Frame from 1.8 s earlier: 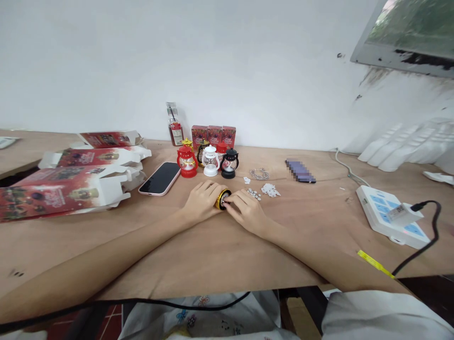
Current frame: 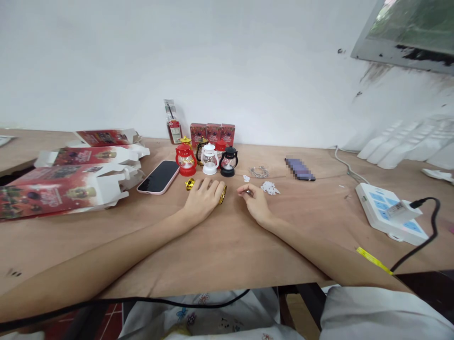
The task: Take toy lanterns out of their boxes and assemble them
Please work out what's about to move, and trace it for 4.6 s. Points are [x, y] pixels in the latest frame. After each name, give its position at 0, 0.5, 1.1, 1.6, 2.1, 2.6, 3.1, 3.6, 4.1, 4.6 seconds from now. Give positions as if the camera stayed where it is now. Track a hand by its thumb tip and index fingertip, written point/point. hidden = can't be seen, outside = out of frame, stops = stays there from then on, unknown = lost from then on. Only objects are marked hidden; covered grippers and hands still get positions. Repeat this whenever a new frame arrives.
gold toy lantern: [208, 191] [208, 191] [190, 177] [179, 172] [181, 173] [184, 165] stops
red lantern box: [228, 133] [228, 133] [228, 133] [228, 133] [228, 133] [228, 133] [228, 134] [230, 132] [234, 174] [219, 186]
left hand: [217, 189]/[221, 187] [217, 189]/[222, 187] [204, 178]/[211, 177] [191, 178]/[202, 168] [199, 189]/[213, 181] [184, 195]/[187, 193] [196, 195]/[201, 199] [207, 197]/[207, 192] [214, 196]/[214, 179] [210, 191]/[212, 180]
right hand: [241, 193]/[237, 192] [243, 191]/[241, 188] [243, 189]/[240, 189] [243, 194]/[237, 192] [243, 195]/[238, 188] [248, 147]/[245, 138] [228, 116]/[232, 114] [234, 115]/[236, 112] [255, 180]/[253, 166] [258, 181]/[250, 172]

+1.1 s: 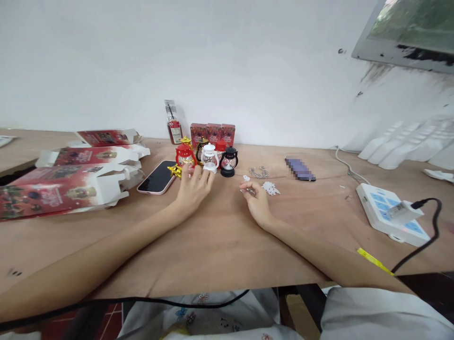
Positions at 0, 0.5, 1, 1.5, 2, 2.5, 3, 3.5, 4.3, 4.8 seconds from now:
gold toy lantern: [190, 177] [179, 172] [181, 173] [184, 165] stops
red lantern box: [228, 133] [228, 133] [228, 133] [228, 133] [228, 134] [230, 132] [234, 174] [219, 187] [218, 188] [185, 154]
left hand: [205, 178]/[211, 177] [191, 178]/[202, 169] [199, 189]/[213, 181] [185, 195]/[188, 194] [196, 195]/[202, 199] [207, 197]/[208, 192] [214, 196]/[214, 179] [210, 191]/[212, 180] [211, 198]/[205, 181] [184, 174]/[145, 144]
right hand: [244, 189]/[241, 189] [243, 194]/[237, 192] [243, 196]/[238, 188] [248, 147]/[245, 138] [229, 116]/[232, 114] [234, 116]/[236, 112] [255, 180]/[253, 166] [258, 181]/[250, 172] [238, 188]/[234, 189] [270, 147]/[270, 151]

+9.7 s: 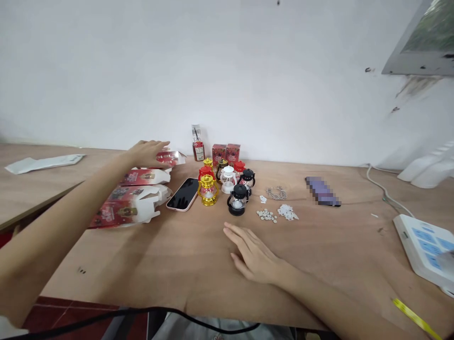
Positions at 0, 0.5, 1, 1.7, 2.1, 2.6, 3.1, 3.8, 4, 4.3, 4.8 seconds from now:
black toy lantern: [238, 199] [238, 199] [236, 207] [235, 209] [230, 213] [232, 217] [234, 218] [234, 211] [234, 211] [235, 211] [239, 221]
thin metal hanging ring: hidden hidden hidden [255, 211] [253, 218] [253, 222] [255, 222] [261, 213] [282, 197] [287, 193] hidden
left hand: [172, 164]/[168, 141] [241, 225]/[233, 206] [238, 219]/[230, 210] [232, 213]/[224, 208] [221, 204]/[224, 210] [220, 206]/[219, 217] [222, 208]/[222, 218] [223, 203]/[219, 214] [223, 204]/[219, 214] [224, 204]/[221, 213] [229, 216]/[225, 209]
right hand: [236, 255]/[223, 230] [246, 236]/[241, 214] [246, 232]/[239, 211] [253, 219]/[255, 228] [256, 211]/[257, 224] [252, 212]/[255, 227] [255, 212]/[257, 227] [270, 201]/[265, 211] [288, 190]/[279, 192] [291, 187]/[288, 189] [284, 194]/[284, 192]

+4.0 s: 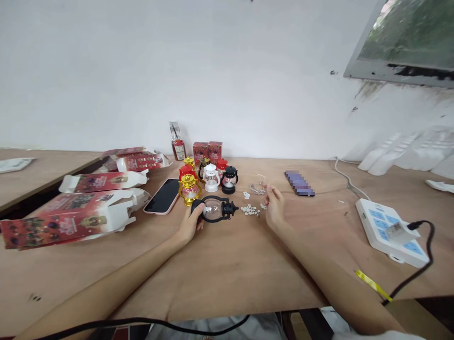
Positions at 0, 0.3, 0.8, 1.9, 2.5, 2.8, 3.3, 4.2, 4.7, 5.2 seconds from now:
black toy lantern: [214, 210] [214, 210] [217, 220] [217, 225] [217, 223] [217, 223] [216, 221] [216, 223] [216, 223] [215, 219]
small white battery cover: hidden hidden hidden [223, 225] [223, 223] [222, 223] [221, 221] [221, 222] [222, 223] [225, 217]
left hand: [206, 203]/[203, 214] [207, 204]/[204, 213] [212, 215]/[208, 209] [219, 228]/[224, 216] [219, 228]/[222, 211] [220, 228]/[221, 212] [220, 226]/[220, 211] [219, 226]/[223, 211] [220, 227]/[224, 212] [218, 223]/[219, 207]
right hand: [268, 184]/[261, 188] [272, 181]/[269, 183] [266, 189]/[266, 187] [227, 223]/[225, 225] [250, 197]/[250, 200] [249, 195]/[248, 198] [248, 199]/[243, 197] [226, 227]/[221, 224] [226, 227]/[221, 228] [231, 222]/[227, 227]

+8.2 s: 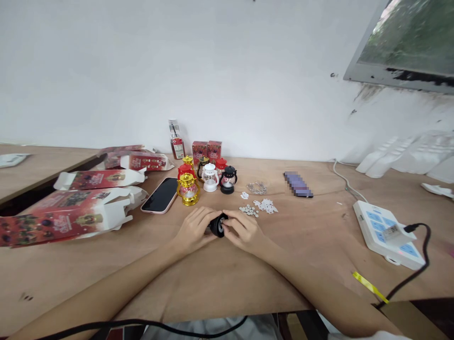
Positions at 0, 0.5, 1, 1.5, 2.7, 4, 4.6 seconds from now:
black toy lantern: [216, 226] [215, 226] [215, 225] [215, 225] [215, 223] [202, 237] [198, 241]
left hand: [221, 229]/[223, 214] [221, 230]/[223, 214] [220, 230]/[223, 214] [221, 230]/[224, 213] [219, 229]/[221, 211] [209, 239]/[219, 229] [201, 237]/[216, 235]
right hand: [227, 226]/[223, 226] [227, 224]/[224, 228] [227, 225]/[223, 227] [227, 225]/[224, 228] [227, 224]/[223, 223] [222, 241]/[216, 229] [215, 250]/[213, 237]

